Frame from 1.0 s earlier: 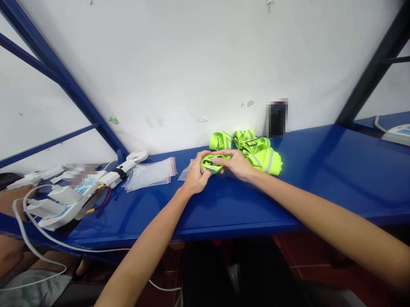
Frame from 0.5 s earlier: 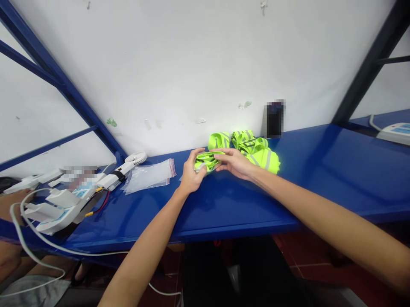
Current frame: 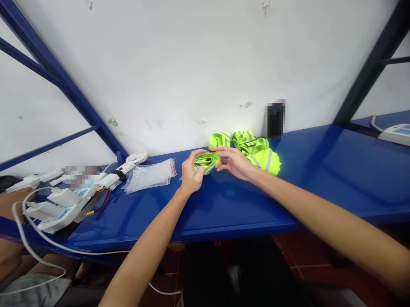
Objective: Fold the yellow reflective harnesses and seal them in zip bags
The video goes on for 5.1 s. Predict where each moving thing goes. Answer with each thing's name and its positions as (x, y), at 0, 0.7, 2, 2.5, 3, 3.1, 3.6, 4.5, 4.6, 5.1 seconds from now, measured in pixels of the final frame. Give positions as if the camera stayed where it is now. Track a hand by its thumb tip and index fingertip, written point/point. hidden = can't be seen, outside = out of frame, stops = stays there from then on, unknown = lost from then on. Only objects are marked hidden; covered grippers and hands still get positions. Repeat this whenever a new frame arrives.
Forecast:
rolled yellow reflective harness: (207, 162) (212, 166) (196, 172) (200, 179) (215, 185) (214, 185) (210, 191) (212, 193) stops
clear zip bag: (201, 167) (189, 173) (194, 173) (202, 177) (216, 186) (214, 185) (209, 192) stops
left hand: (203, 170)/(207, 153) (209, 172)/(215, 157) (223, 181)/(237, 172) (210, 156)/(210, 157) (208, 163)/(210, 167) (209, 163)/(209, 165) (206, 158)/(210, 166) (205, 165)/(207, 163) (205, 165)/(206, 163) (209, 165)/(208, 160)
right hand: (216, 155)/(211, 151) (221, 161)/(218, 160) (218, 172)/(211, 166) (220, 160)/(214, 149) (219, 166)/(216, 161) (220, 165)/(216, 160) (217, 169)/(216, 170) (217, 162)/(213, 163) (217, 164)/(213, 163) (217, 166)/(217, 169)

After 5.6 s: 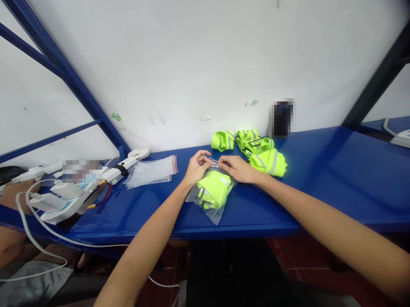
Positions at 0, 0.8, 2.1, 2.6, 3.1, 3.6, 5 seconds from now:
rolled yellow reflective harness: (214, 189) (215, 190) (217, 195) (200, 182) (178, 142) (186, 154) (191, 144)
clear zip bag: (212, 191) (213, 192) (216, 194) (202, 178) (183, 142) (192, 157) (194, 145)
yellow reflective harness with black buckle: (223, 140) (223, 140) (223, 140) (223, 140) (223, 140) (221, 143) (220, 182)
left hand: (214, 163)/(211, 155) (218, 164)/(214, 156) (216, 165)/(212, 159) (187, 147)/(189, 146) (166, 156)/(169, 155) (179, 164)/(181, 152) (190, 142)/(190, 139)
right hand: (219, 165)/(218, 169) (218, 164)/(218, 169) (238, 174)/(257, 182) (220, 156)/(226, 163) (198, 129)/(196, 139) (223, 134)/(221, 134) (224, 183)/(210, 170)

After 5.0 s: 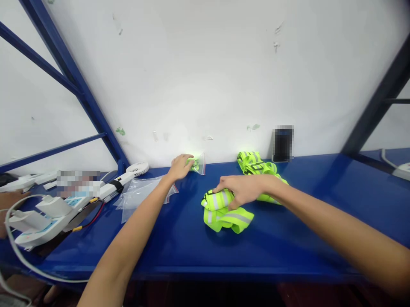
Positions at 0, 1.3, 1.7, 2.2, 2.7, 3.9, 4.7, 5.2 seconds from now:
yellow reflective harness with black buckle: (224, 211) (223, 222) (219, 225) (222, 241) (230, 243) (225, 246) (223, 242) (222, 248)
left hand: (193, 162)/(193, 158) (212, 196)/(218, 183) (214, 194)/(222, 178) (207, 175)/(209, 175) (215, 191)/(211, 172) (218, 188)/(218, 180) (218, 192)/(220, 184) (219, 190)/(217, 181)
right hand: (228, 212)/(213, 194) (223, 190)/(218, 188) (227, 177)/(224, 180) (224, 196)/(218, 174) (223, 181)/(224, 172) (221, 187)/(220, 180) (221, 191)/(223, 174) (224, 192)/(220, 173)

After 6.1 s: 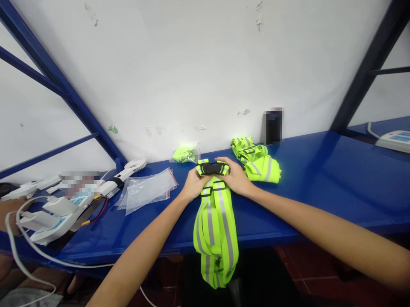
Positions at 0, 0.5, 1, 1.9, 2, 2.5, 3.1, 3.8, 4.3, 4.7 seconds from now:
left hand: (215, 176)/(211, 168) (213, 174)/(212, 168) (202, 169)/(210, 171) (211, 169)/(210, 166) (210, 169)/(210, 166) (217, 176)/(214, 165) (216, 169)/(216, 165) (216, 177)/(212, 162) stops
right hand: (218, 174)/(214, 160) (214, 170)/(213, 153) (216, 165)/(216, 157) (216, 165)/(218, 159) (217, 165)/(219, 159) (215, 166)/(218, 158) (217, 168)/(218, 157) (218, 162)/(220, 153) (217, 164)/(218, 151) (218, 170)/(208, 166)

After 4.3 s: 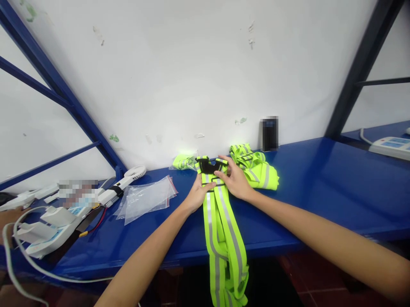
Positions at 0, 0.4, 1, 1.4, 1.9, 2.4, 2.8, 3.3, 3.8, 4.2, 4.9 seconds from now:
yellow reflective harness with black buckle: (223, 226) (217, 230) (217, 231) (220, 230) (219, 228) (219, 227) (217, 228) (213, 229) (217, 224) (220, 224) (218, 221)
left hand: (217, 182)/(211, 170) (214, 182)/(213, 174) (203, 178)/(202, 169) (203, 179)/(204, 169) (205, 175)/(205, 171) (205, 176)/(205, 168) (205, 174)/(204, 165) (203, 177)/(202, 168) (208, 175)/(206, 168) (209, 178)/(205, 168) (214, 181)/(212, 175)
right hand: (216, 172)/(217, 159) (217, 178)/(207, 174) (214, 187)/(209, 165) (216, 187)/(212, 168) (214, 181)/(214, 169) (215, 178)/(212, 169) (215, 182)/(212, 163) (217, 172)/(212, 167) (216, 175)/(217, 156) (216, 179)/(215, 159) (215, 177)/(216, 163)

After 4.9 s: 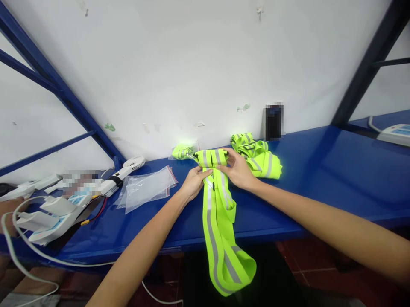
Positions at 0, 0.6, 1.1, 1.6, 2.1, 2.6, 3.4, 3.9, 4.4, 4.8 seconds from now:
yellow reflective harness with black buckle: (218, 210) (214, 207) (216, 208) (215, 208) (214, 212) (211, 204) (211, 193) (214, 185) stops
left hand: (215, 170)/(212, 165) (217, 168)/(216, 163) (218, 170)/(218, 165) (224, 180)/(221, 169) (221, 179)/(218, 171) (215, 178)/(213, 167) (211, 170)/(208, 159) (216, 169)/(217, 165) (220, 176)/(220, 170) (221, 177)/(222, 172)
right hand: (216, 166)/(217, 152) (219, 163)/(220, 152) (221, 166)/(221, 157) (221, 166)/(213, 152) (224, 170)/(211, 167) (216, 173)/(209, 157) (214, 170)/(209, 157) (217, 165)/(215, 155) (218, 164)/(217, 156) (222, 168)/(213, 152)

